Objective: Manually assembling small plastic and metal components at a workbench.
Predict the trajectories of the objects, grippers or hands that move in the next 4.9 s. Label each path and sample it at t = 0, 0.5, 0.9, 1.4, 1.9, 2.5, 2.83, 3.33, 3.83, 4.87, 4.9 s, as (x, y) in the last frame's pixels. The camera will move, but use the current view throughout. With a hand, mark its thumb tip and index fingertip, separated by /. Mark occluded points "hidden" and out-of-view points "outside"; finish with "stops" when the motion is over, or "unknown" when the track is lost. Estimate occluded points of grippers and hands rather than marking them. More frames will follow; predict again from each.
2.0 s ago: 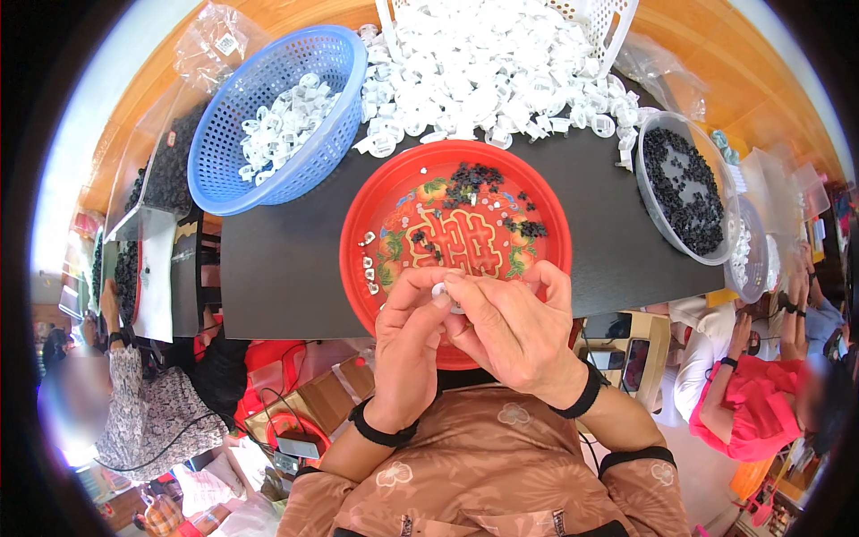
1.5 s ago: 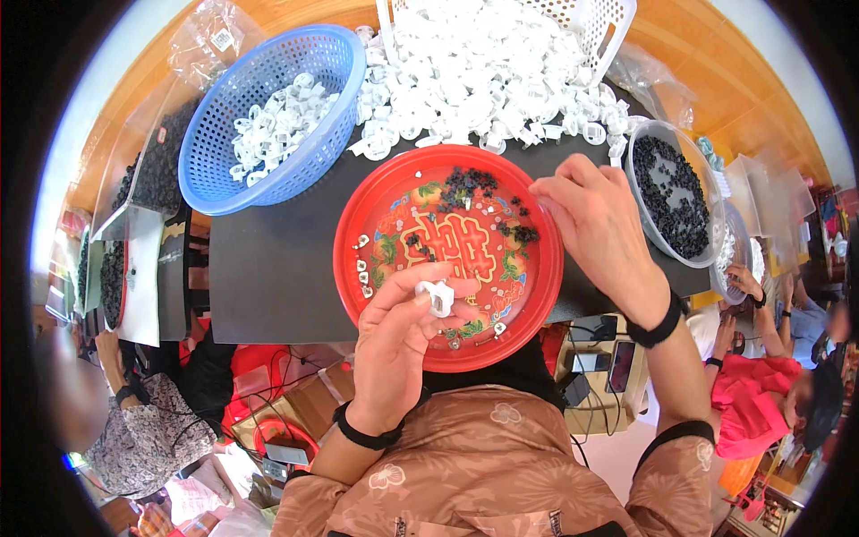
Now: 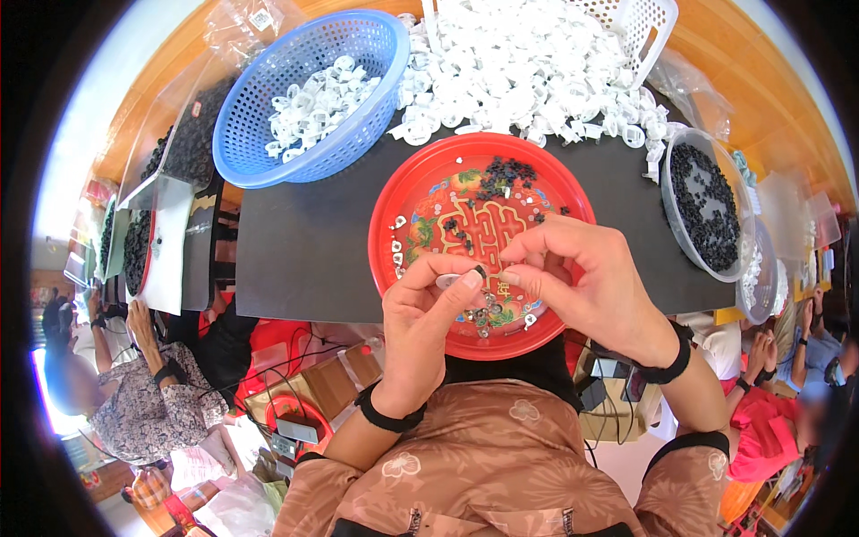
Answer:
white round plastic housing: (450, 281) (451, 287) (450, 283) (449, 284) (462, 289) (486, 274) (487, 275) (482, 281) (493, 279) hidden hidden
left hand: (471, 280)/(475, 267) (476, 283)/(477, 273) (471, 277)/(473, 270) (475, 278)/(477, 276) (475, 281)/(482, 275) (463, 266)/(490, 236) (470, 276)/(495, 245) (472, 295)/(481, 253) (493, 295)/(496, 256) (453, 247)/(485, 236) (458, 247)/(490, 235)
right hand: (514, 278)/(515, 270) (509, 287)/(508, 276) (511, 277)/(513, 266) (510, 280)/(506, 267) (508, 288)/(509, 275) (512, 298)/(516, 285) (505, 295)/(514, 285) (497, 308)/(505, 290) (508, 302)/(516, 284) (583, 165)/(582, 155) (584, 173)/(580, 159)

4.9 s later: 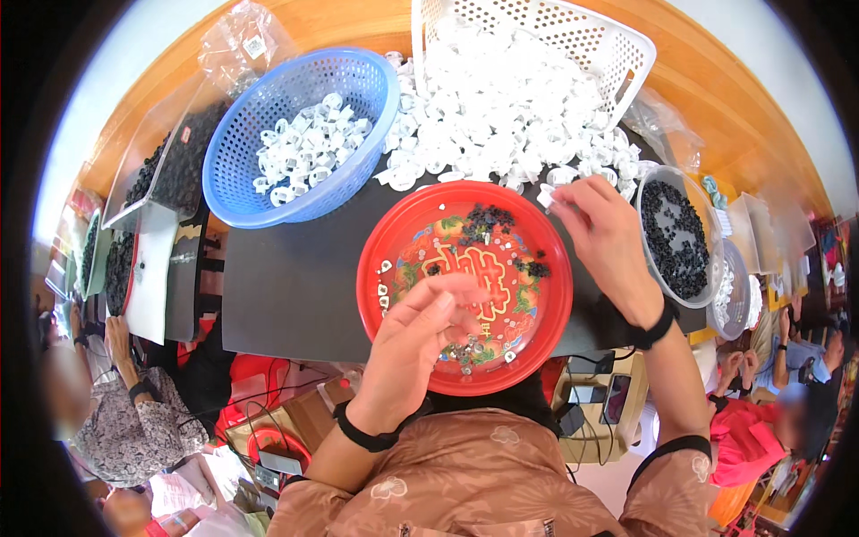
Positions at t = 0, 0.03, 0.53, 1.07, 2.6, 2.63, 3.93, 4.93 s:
white round plastic housing: (548, 196) (546, 203) (487, 296) (479, 304) (421, 303) (422, 304) hidden hidden
left hand: (442, 292)/(471, 281) (447, 292)/(475, 279) (471, 305)/(481, 270) (468, 318)/(472, 284) (406, 310)/(410, 276) (408, 310)/(411, 276) (471, 334)/(476, 315) (461, 326)/(467, 314)
right hand: (561, 210)/(561, 201) (562, 218)/(560, 205) (526, 312)/(509, 292) (507, 336)/(508, 297) (510, 309)/(502, 302) (508, 310)/(500, 303) (508, 330)/(514, 325) (495, 323)/(502, 317)

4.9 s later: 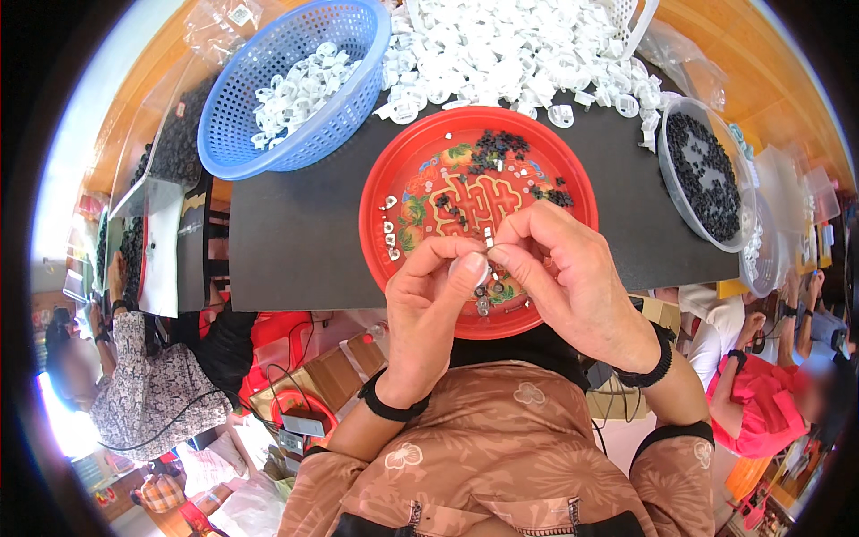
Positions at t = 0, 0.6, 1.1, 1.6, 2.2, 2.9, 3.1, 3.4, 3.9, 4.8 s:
white round plastic housing: hidden (486, 249) (484, 247) (484, 248) (477, 251) (469, 265) (462, 265) (473, 268) (473, 259) (474, 256)
left hand: (470, 262)/(476, 248) (473, 258)/(479, 215) (468, 259)/(477, 219) (467, 255)/(477, 219) (470, 255)/(479, 225) (457, 260)/(479, 235) (449, 259)/(478, 240) (459, 260)/(489, 238) (463, 250)/(493, 236) (499, 257)/(501, 246)
right hand: (506, 256)/(514, 249) (505, 262)/(508, 253) (498, 284)/(496, 255) (494, 274)/(503, 231) (490, 273)/(498, 235) (582, 175)/(578, 176) (567, 182)/(569, 187) (561, 182)/(565, 183) (557, 178)/(554, 174) (516, 253)/(509, 265)

